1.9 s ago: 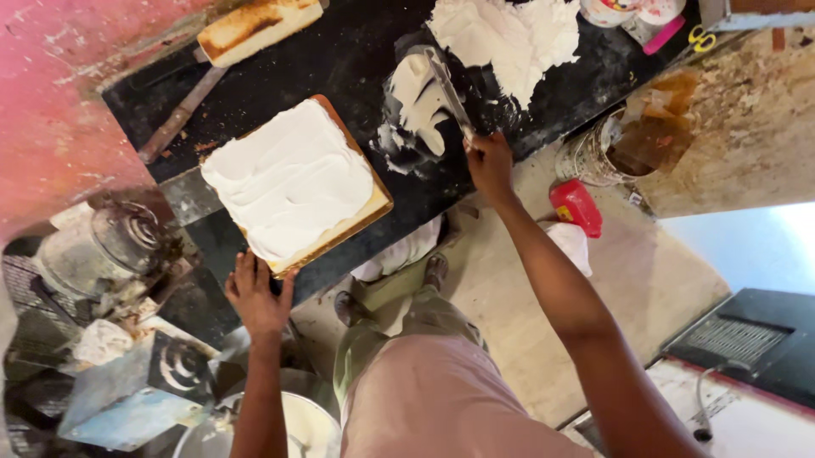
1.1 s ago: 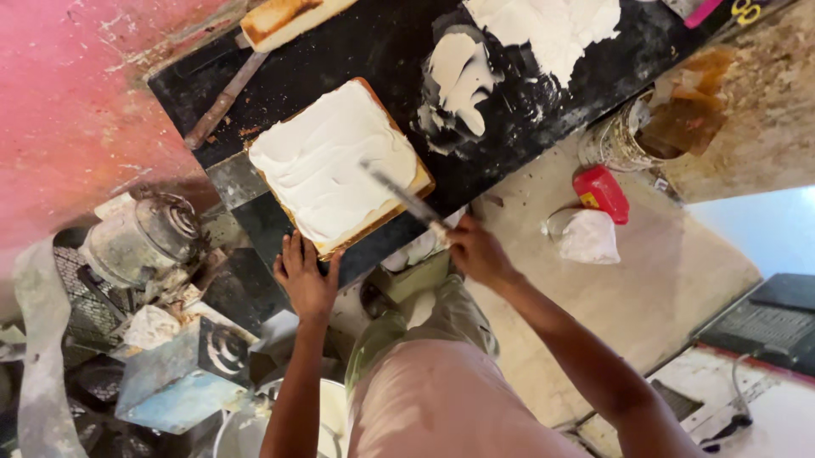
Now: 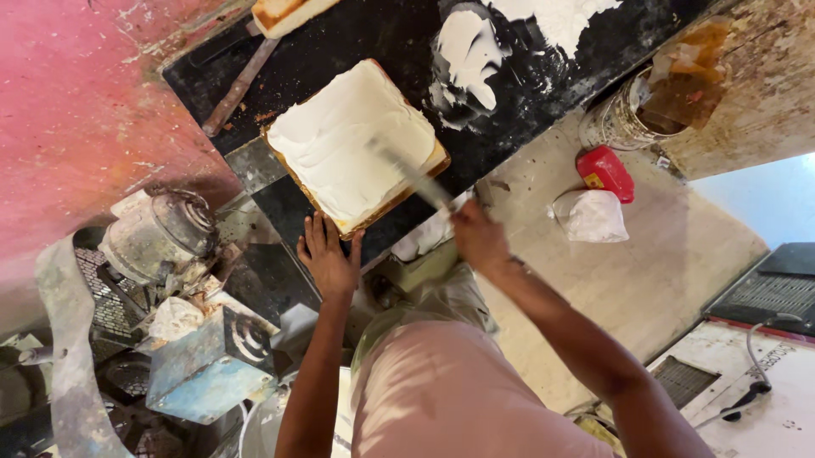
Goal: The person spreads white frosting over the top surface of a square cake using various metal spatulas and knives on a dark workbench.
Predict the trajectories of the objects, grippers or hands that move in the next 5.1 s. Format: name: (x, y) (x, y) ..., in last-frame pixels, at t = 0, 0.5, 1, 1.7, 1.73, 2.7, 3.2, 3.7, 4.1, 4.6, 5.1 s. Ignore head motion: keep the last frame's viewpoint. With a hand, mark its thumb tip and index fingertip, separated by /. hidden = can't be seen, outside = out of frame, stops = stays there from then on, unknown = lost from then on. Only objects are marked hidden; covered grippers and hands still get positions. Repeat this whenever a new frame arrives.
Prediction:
long metal palette knife with wooden handle: (448, 206) (500, 157) (507, 167) (527, 153) (527, 137) (542, 182) (545, 141) (527, 106) (519, 105) stops
left hand: (360, 233)/(325, 215) (358, 232)/(329, 214) (366, 230)/(331, 215) (359, 231)/(324, 220) (358, 234)/(321, 221) (251, 135)/(258, 145) (285, 182)/(288, 195) (333, 310)/(325, 302) (359, 360)/(359, 364) (349, 388)/(340, 380) (331, 267)/(339, 269)
right hand: (453, 228)/(451, 224) (508, 191)/(502, 176) (516, 171)/(510, 166) (531, 161)/(522, 157) (533, 152)/(525, 147) (528, 178)/(534, 180) (532, 139)/(538, 139) (521, 112)/(520, 98) (382, 90)/(385, 84) (391, 108)/(391, 107) (485, 190)/(484, 187)

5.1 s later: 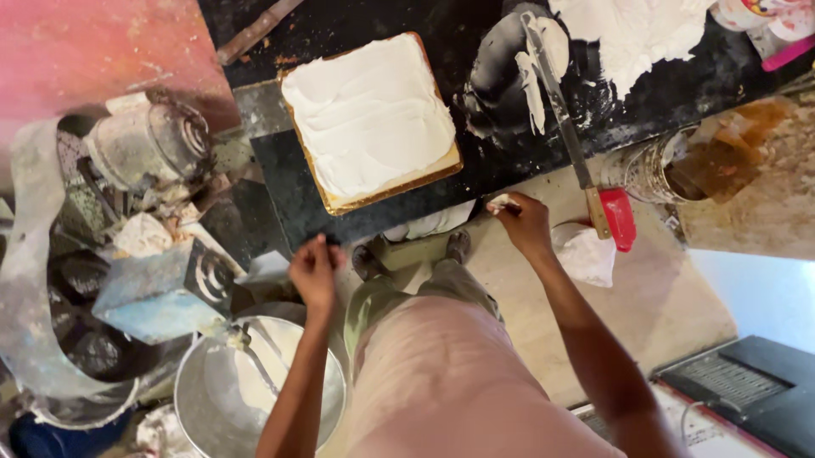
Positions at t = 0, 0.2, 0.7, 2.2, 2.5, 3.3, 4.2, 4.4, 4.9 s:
long metal palette knife with wooden handle: (564, 122) (564, 122) (564, 122) (564, 122) (564, 122) (560, 122) (584, 89) (560, 83) (572, 143)
left hand: (319, 240)/(327, 244) (328, 216)/(335, 225) (338, 220)/(343, 228) (279, 184)/(302, 187) (276, 176)/(306, 184) (302, 193)/(272, 175) (308, 191)/(275, 173) stops
right hand: (494, 208)/(494, 204) (514, 205)/(514, 200) (550, 201)/(551, 199) (466, 162)/(459, 159) (468, 153)/(462, 151) (556, 134)/(559, 115) (575, 105)/(596, 78) (555, 105)/(561, 85) (573, 166)/(570, 141)

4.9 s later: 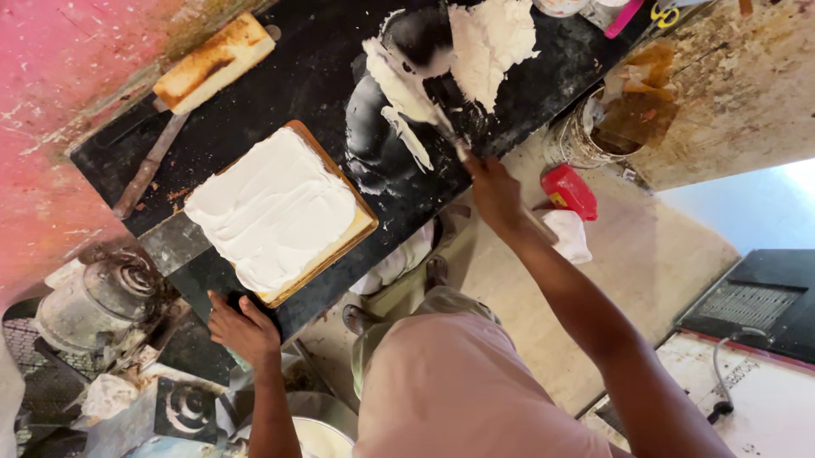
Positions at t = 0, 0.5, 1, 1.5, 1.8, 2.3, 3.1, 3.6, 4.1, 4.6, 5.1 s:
long metal palette knife with wooden handle: (463, 153) (448, 166) (449, 168) (449, 159) (452, 155) (485, 137) (515, 138) (490, 139) (496, 131) (478, 164) (480, 163)
left hand: (243, 296)/(208, 291) (241, 295)/(206, 290) (236, 296)/(204, 289) (237, 295)/(202, 290) (239, 300)/(203, 295) (239, 289)/(204, 284) (245, 283)/(209, 281) (252, 282)/(217, 278) (246, 280)/(211, 276) (258, 286)/(221, 284) (260, 280)/(224, 276)
right hand: (477, 170)/(464, 150) (448, 177)/(443, 166) (460, 184)/(448, 166) (463, 167)/(459, 166) (469, 169)/(463, 172) (502, 136)/(490, 133) (521, 152)/(513, 136) (500, 158)/(490, 137) (496, 143)/(493, 125) (479, 175)/(482, 183) (490, 185)/(476, 160)

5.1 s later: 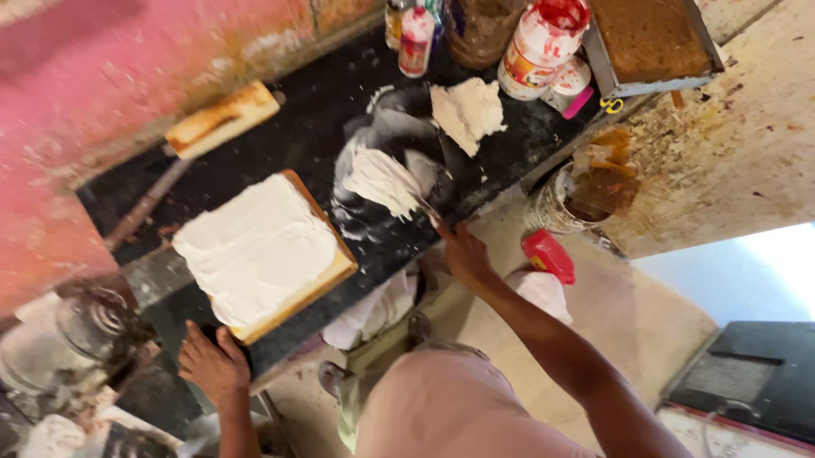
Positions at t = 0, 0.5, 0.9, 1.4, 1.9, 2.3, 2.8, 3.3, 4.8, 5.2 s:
long metal palette knife with wooden handle: (438, 223) (417, 212) (433, 277) (447, 216) (416, 203) (432, 273) (448, 221) (421, 226) (432, 239) (446, 222)
right hand: (450, 243)/(436, 220) (423, 223)/(417, 208) (438, 291)/(430, 283) (455, 236)/(444, 216) (417, 221)/(409, 208) (436, 283)/(428, 274) (457, 241)/(448, 222) (423, 244)/(421, 231) (443, 202)/(438, 202) (459, 241)/(449, 226)

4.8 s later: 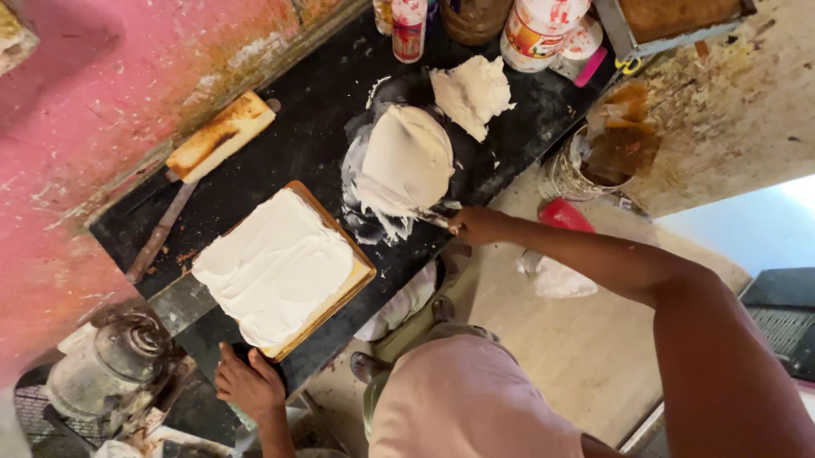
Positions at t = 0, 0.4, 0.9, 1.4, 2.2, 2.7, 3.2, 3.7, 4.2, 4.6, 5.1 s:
long metal palette knife with wooden handle: (448, 225) (461, 209) (486, 159) (449, 271) (471, 196) (427, 217) (487, 210) (466, 194) (431, 195) (429, 195) (408, 223)
left hand: (253, 347)/(221, 344) (249, 346)/(218, 343) (256, 348)/(225, 345) (252, 343)/(221, 338) (245, 348)/(217, 343) (251, 353)/(214, 353) (259, 350)/(222, 345) (334, 324)/(333, 308) (422, 265)/(425, 272) (412, 287)/(416, 293) (400, 311)/(400, 319)
right hand: (455, 187)/(450, 187) (477, 227)/(465, 213) (490, 167)/(479, 153) (460, 287)/(445, 272) (475, 211)/(468, 194) (434, 226)/(427, 210) (497, 231)/(490, 221) (468, 208)/(466, 202) (433, 200)/(429, 195) (443, 165)/(439, 157) (490, 91)/(489, 87)

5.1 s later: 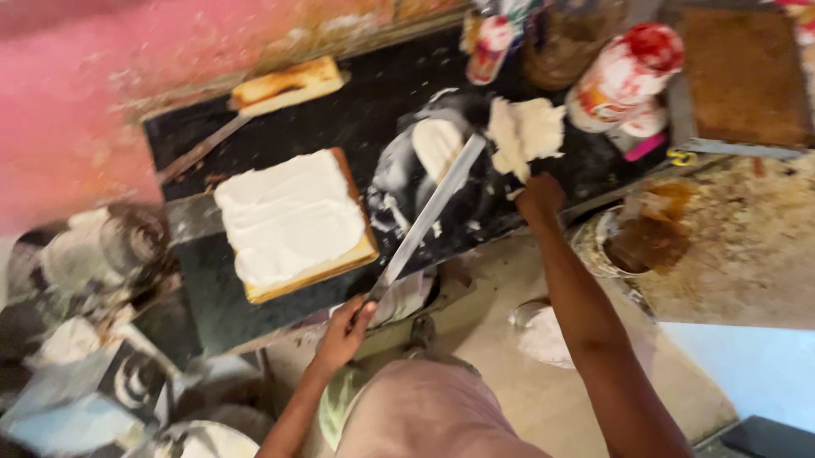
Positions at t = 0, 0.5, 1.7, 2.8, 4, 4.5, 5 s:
long metal palette knife with wooden handle: (415, 235) (366, 222) (412, 245) (481, 235) (353, 245) (208, 169) (218, 155)
left hand: (373, 311)/(369, 319) (335, 305)/(340, 314) (191, 225)/(195, 238) (249, 314)/(232, 294) (239, 314)/(224, 296) (240, 311)/(226, 295) (233, 308)/(221, 291)
right hand: (537, 152)/(538, 148) (358, 238)/(353, 237) (401, 242)/(402, 248) (484, 263)/(479, 242) (357, 255)/(338, 248) (207, 205)/(203, 193) (200, 210)/(210, 200)

